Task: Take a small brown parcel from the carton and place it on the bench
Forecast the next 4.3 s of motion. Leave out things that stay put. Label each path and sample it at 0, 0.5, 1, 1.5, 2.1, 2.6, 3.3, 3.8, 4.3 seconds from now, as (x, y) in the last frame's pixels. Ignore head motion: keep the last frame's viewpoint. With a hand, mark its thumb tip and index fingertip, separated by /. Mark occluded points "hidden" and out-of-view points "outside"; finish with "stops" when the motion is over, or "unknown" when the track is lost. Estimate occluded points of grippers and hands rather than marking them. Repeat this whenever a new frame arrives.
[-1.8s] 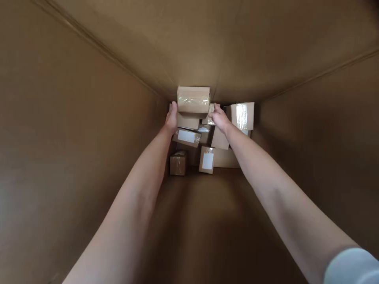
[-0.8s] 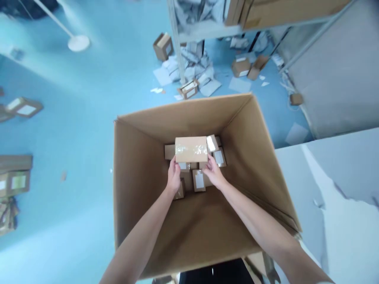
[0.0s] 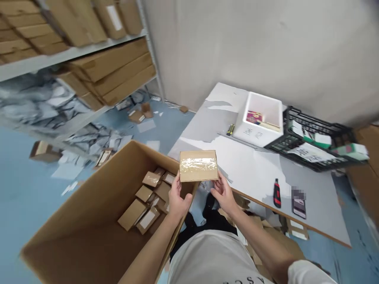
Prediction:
small brown taped parcel: (198, 166) (264, 154) (265, 154) (265, 155) (264, 154) (264, 154) (262, 156) (262, 156) (258, 159)
left hand: (191, 193)/(180, 172) (254, 170)/(243, 155) (255, 168)/(246, 155) (252, 164)/(247, 156) (231, 154)/(234, 163) (235, 155)/(236, 162) (249, 166)/(244, 158) (245, 165)/(244, 160) (244, 161)/(243, 160)
right hand: (211, 187)/(216, 169) (266, 174)/(271, 166) (268, 172)/(272, 164) (270, 172)/(275, 164) (261, 167)/(265, 156) (261, 170)/(265, 158) (265, 172)/(263, 168) (265, 170)/(261, 172) (267, 167)/(264, 163)

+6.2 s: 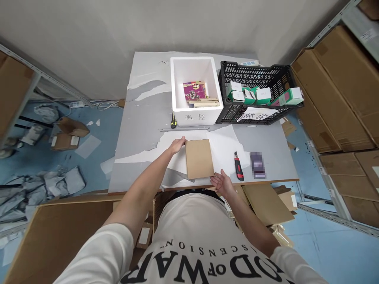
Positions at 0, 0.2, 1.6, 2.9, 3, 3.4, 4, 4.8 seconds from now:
left hand: (185, 136)/(187, 142) (180, 142)/(183, 147) unknown
right hand: (222, 169)/(215, 171) (225, 162)/(220, 164) (211, 170)/(210, 166) (220, 165)/(219, 160) (217, 170)/(218, 161) (213, 170)/(212, 171) (215, 159)/(214, 163) (212, 175)/(214, 162)

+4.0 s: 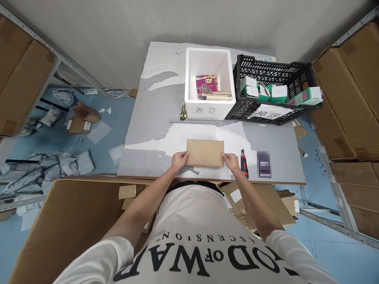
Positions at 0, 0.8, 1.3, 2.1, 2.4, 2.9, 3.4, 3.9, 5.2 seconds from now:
left hand: (190, 153)/(189, 154) (191, 166)/(188, 155) (188, 158)/(186, 152) (193, 155)/(187, 147) (192, 155)/(187, 149) (204, 170)/(206, 160) (204, 171)/(206, 159) (204, 171)/(206, 160) (202, 171)/(202, 161)
right hand: (221, 154)/(220, 157) (217, 169)/(220, 157) (222, 160)/(222, 153) (223, 152)/(224, 149) (223, 152)/(224, 150) (235, 157)/(238, 155) (240, 169)/(246, 164) (239, 169)/(246, 165) (243, 166)/(249, 164)

